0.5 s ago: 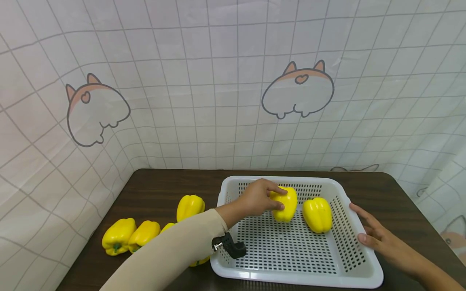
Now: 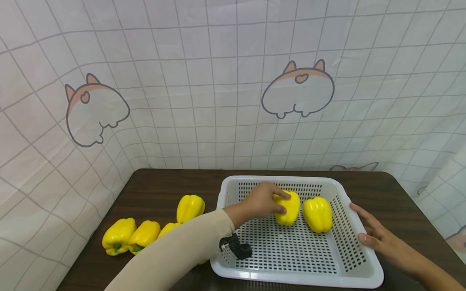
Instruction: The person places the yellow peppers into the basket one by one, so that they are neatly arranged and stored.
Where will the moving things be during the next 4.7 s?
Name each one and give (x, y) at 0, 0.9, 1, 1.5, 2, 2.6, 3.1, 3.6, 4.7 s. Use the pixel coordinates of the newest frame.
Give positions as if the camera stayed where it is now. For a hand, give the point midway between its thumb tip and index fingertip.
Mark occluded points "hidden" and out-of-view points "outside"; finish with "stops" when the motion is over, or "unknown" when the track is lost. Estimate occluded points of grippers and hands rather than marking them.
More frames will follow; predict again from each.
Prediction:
left hand: (285, 203) (286, 204) (286, 204) (285, 202) (279, 197) (254, 190) (231, 189) (210, 189) (190, 200)

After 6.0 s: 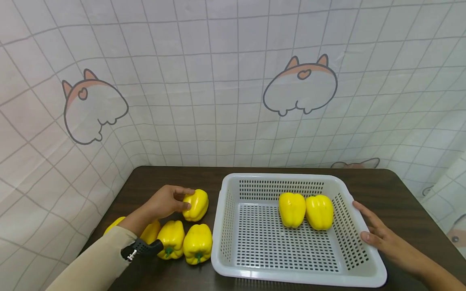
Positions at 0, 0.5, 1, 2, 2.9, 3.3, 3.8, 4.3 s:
yellow bell pepper: (195, 205) (194, 201) (195, 196) (210, 195) (233, 194) (244, 197) (251, 197) (260, 199)
left hand: (194, 197) (192, 193) (193, 189) (202, 182) (224, 181) (233, 183) (242, 185) (250, 187)

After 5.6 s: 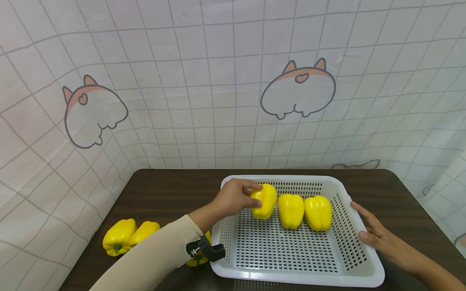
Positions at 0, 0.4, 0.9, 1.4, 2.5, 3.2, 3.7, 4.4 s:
yellow bell pepper: (264, 201) (264, 201) (265, 202) (266, 208) (266, 210) stops
left hand: (260, 195) (262, 194) (263, 197) (263, 202) (262, 204) (260, 205) (259, 203) (255, 197)

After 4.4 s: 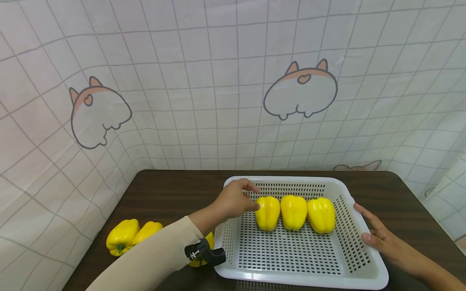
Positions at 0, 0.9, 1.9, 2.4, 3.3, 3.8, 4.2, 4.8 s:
left hand: (257, 198) (226, 201) (185, 210) (161, 208) (132, 214) (130, 220) stops

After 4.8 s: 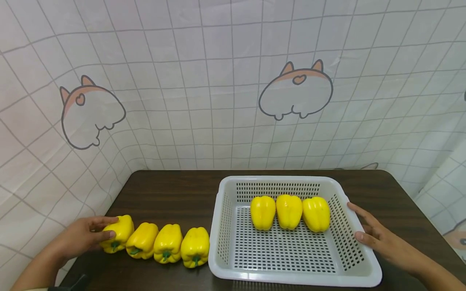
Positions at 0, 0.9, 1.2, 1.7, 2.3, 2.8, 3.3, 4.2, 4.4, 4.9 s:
yellow bell pepper: (118, 234) (124, 210) (132, 208) (150, 205) (171, 207) (182, 210) (196, 215) (216, 219) (220, 220) (232, 224)
left hand: (122, 222) (125, 206) (132, 204) (150, 200) (169, 202) (181, 204) (194, 208) (213, 214) (217, 215) (229, 218)

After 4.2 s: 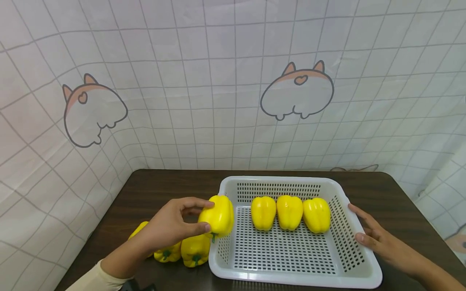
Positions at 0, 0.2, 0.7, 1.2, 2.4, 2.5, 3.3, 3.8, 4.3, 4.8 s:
yellow bell pepper: (217, 216) (221, 217) (233, 221) (247, 224) (267, 233) (269, 233) (282, 240) (289, 244) (298, 248) (301, 247)
left hand: (213, 213) (217, 214) (229, 218) (243, 222) (264, 230) (265, 231) (279, 238) (287, 242) (295, 245) (298, 245)

